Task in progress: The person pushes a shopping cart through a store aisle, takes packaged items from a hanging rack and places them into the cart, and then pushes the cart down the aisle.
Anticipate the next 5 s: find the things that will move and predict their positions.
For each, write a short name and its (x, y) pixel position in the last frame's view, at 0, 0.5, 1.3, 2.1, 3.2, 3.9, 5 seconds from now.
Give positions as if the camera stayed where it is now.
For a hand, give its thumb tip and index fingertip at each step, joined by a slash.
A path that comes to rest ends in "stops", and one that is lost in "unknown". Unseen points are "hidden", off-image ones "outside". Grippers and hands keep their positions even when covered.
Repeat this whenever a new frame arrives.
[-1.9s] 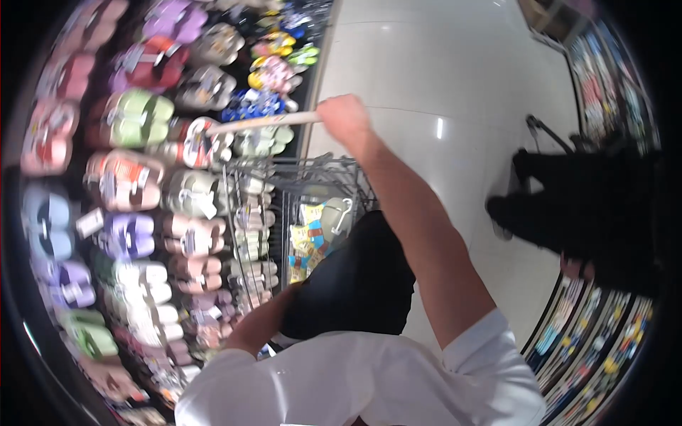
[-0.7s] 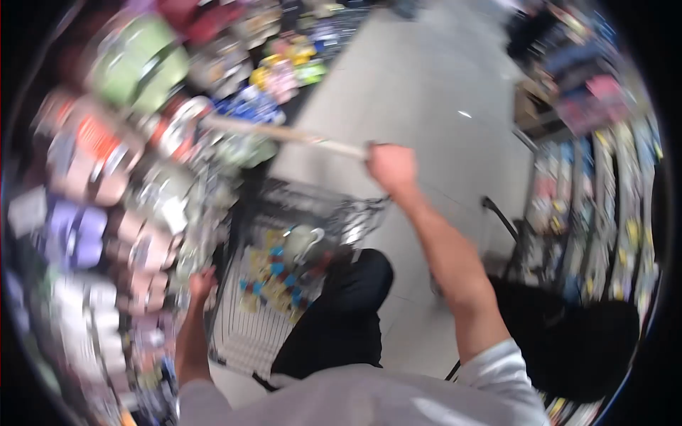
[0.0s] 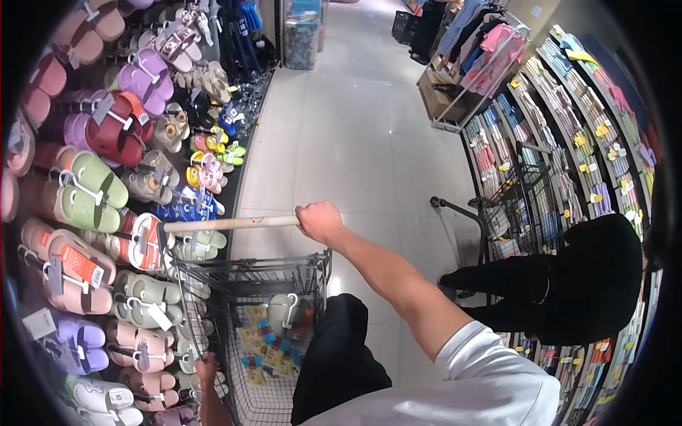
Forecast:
wire shopping cart: (259, 319) (259, 307) (284, 282) (271, 243) (275, 228) (279, 206) (281, 189)
left hand: (212, 353)/(213, 356) (210, 342)/(216, 347) (216, 327)/(220, 332) (214, 299)/(216, 305) (218, 273)/(217, 278) (225, 239)/(222, 243) (215, 244)/(210, 246)
right hand: (302, 223)/(307, 220) (311, 214)/(317, 210) (325, 185)/(328, 187) (315, 151)/(317, 153) (316, 138)/(317, 138) (316, 121)/(318, 123) (323, 106)/(324, 108)

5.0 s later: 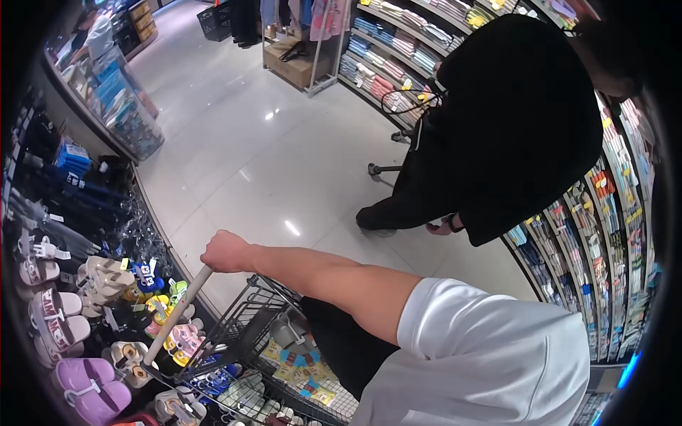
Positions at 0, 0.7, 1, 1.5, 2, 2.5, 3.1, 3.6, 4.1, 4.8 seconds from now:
wire shopping cart: (266, 351) (264, 351) (258, 348) (243, 331) (240, 319) (242, 322) (227, 310) (214, 279) (195, 242) (183, 188)
left hand: (266, 409)/(264, 412) (267, 416)/(276, 416) (265, 410)/(274, 414) (255, 400)/(260, 401) (247, 394)/(253, 396) (249, 395)/(252, 400) (236, 386)/(240, 389) (221, 357)/(223, 366) (204, 313)/(187, 330) (254, 203)/(245, 217)
right hand: (217, 263)/(220, 262) (215, 262)/(217, 258) (211, 255)/(213, 250) (196, 237)/(197, 231) (187, 221)/(190, 219) (184, 221)/(186, 220) (179, 204)/(181, 197) (179, 168)/(181, 161) (185, 137)/(188, 131) (173, 112)/(176, 111)

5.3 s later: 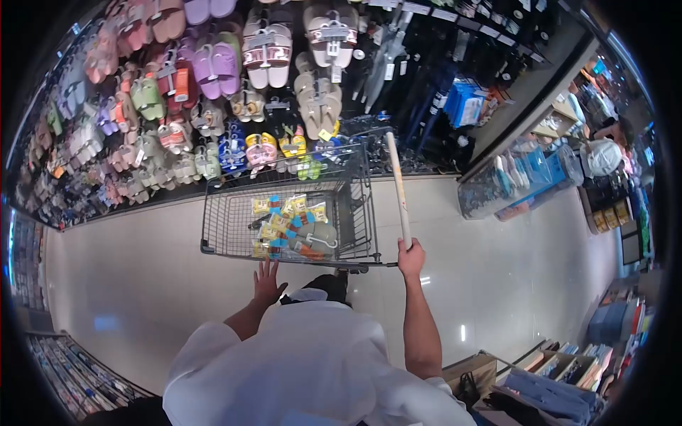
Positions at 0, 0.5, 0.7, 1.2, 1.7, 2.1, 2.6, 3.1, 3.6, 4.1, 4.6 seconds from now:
wire shopping cart: (298, 216) (342, 204) (351, 197) (382, 189) (426, 181) (430, 178) (439, 178) (430, 181) (435, 180) (456, 172) (451, 177)
left hand: (285, 286)/(274, 261) (311, 270)/(306, 249) (324, 262)/(318, 246) (358, 254)/(352, 237) (389, 283)/(389, 278) (410, 272)/(410, 269) (417, 251)/(417, 250) (408, 260)/(408, 259) (408, 261)/(407, 261) (429, 265)/(424, 267) (440, 276)/(431, 279)
right hand: (400, 239)/(406, 244) (429, 225)/(434, 231) (439, 221)/(444, 228) (462, 211)/(465, 217) (479, 203)/(480, 207) (489, 198)/(489, 201) (501, 195)/(503, 197) (506, 200)/(508, 202) (509, 199)/(511, 201) (515, 195)/(517, 199) (514, 191)/(514, 195)

